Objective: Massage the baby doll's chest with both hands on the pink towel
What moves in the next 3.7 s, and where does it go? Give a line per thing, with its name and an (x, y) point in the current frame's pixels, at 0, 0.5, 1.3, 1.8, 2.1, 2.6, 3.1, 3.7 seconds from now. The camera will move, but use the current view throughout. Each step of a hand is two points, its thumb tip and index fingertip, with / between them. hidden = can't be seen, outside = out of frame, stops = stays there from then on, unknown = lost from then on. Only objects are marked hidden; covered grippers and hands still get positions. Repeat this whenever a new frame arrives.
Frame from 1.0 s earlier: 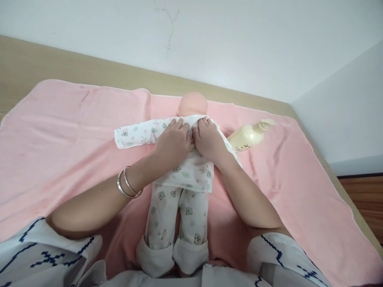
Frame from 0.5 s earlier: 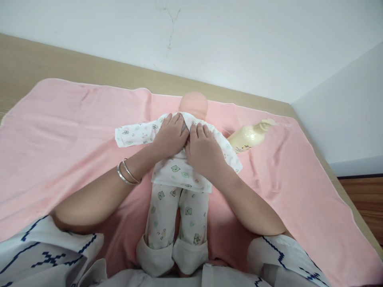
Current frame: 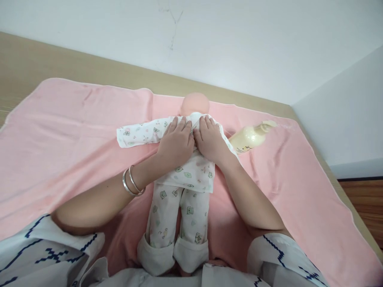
left hand: (190, 132)/(190, 121) (187, 127)/(189, 119) (181, 124)/(186, 117) (182, 126)/(187, 118) (182, 127)/(187, 118) (189, 137)/(191, 120) (256, 109)/(258, 114) (234, 101)/(244, 108)
right hand: (195, 129)/(199, 118) (193, 132)/(191, 120) (194, 132)/(191, 115) (198, 129)/(197, 107) (198, 130)/(192, 111) (196, 127)/(186, 119) (294, 100)/(302, 64) (249, 106)/(241, 116)

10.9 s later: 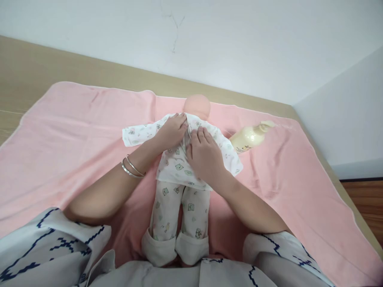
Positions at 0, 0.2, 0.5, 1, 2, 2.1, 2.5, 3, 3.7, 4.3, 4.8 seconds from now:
left hand: (185, 122)/(189, 123) (186, 131)/(188, 136) (186, 130)/(186, 138) (190, 135)/(190, 138) (189, 126)/(186, 117) (189, 126)/(186, 117) (191, 131)/(193, 130) (190, 130)/(191, 120) (190, 130)/(191, 127) (185, 123)/(187, 116) (188, 124)/(188, 117)
right hand: (190, 143)/(192, 130) (197, 131)/(196, 126) (190, 140)/(195, 130) (199, 126)/(195, 128) (197, 128)/(201, 119) (197, 128)/(202, 118) (197, 129)/(202, 118) (196, 133)/(192, 125) (196, 130)/(198, 122) (187, 144)/(193, 128) (196, 129)/(199, 118)

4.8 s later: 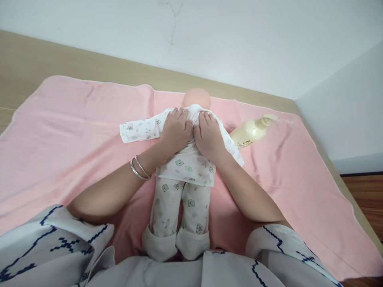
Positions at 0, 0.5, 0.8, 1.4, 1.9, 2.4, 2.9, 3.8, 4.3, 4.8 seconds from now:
left hand: (188, 119)/(187, 111) (189, 124)/(190, 123) (186, 122)/(189, 127) (190, 126)/(186, 123) (189, 119)/(187, 124) (186, 132)/(185, 135) (185, 118)/(186, 118) (185, 118)/(187, 113) stops
right hand: (196, 124)/(199, 112) (196, 127)/(199, 112) (194, 133)/(197, 118) (201, 122)/(200, 116) (189, 136)/(195, 119) (194, 128)/(199, 113) (191, 131)/(193, 116) (198, 127)/(198, 106) (195, 127)/(195, 110) (194, 125)/(191, 113)

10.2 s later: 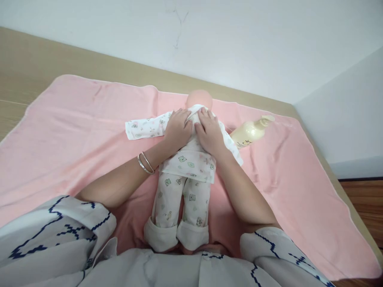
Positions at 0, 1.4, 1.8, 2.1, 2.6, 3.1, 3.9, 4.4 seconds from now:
left hand: (188, 120)/(193, 114) (188, 119)/(189, 124) (194, 126)/(191, 116) (187, 117)/(187, 123) (189, 122)/(192, 125) (189, 118)/(190, 113) (193, 123)/(195, 124) (192, 123)/(193, 122)
right hand: (197, 123)/(195, 110) (194, 133)/(198, 119) (203, 120)/(200, 114) (194, 132)/(195, 119) (197, 126)/(200, 116) (201, 121)/(197, 116) stops

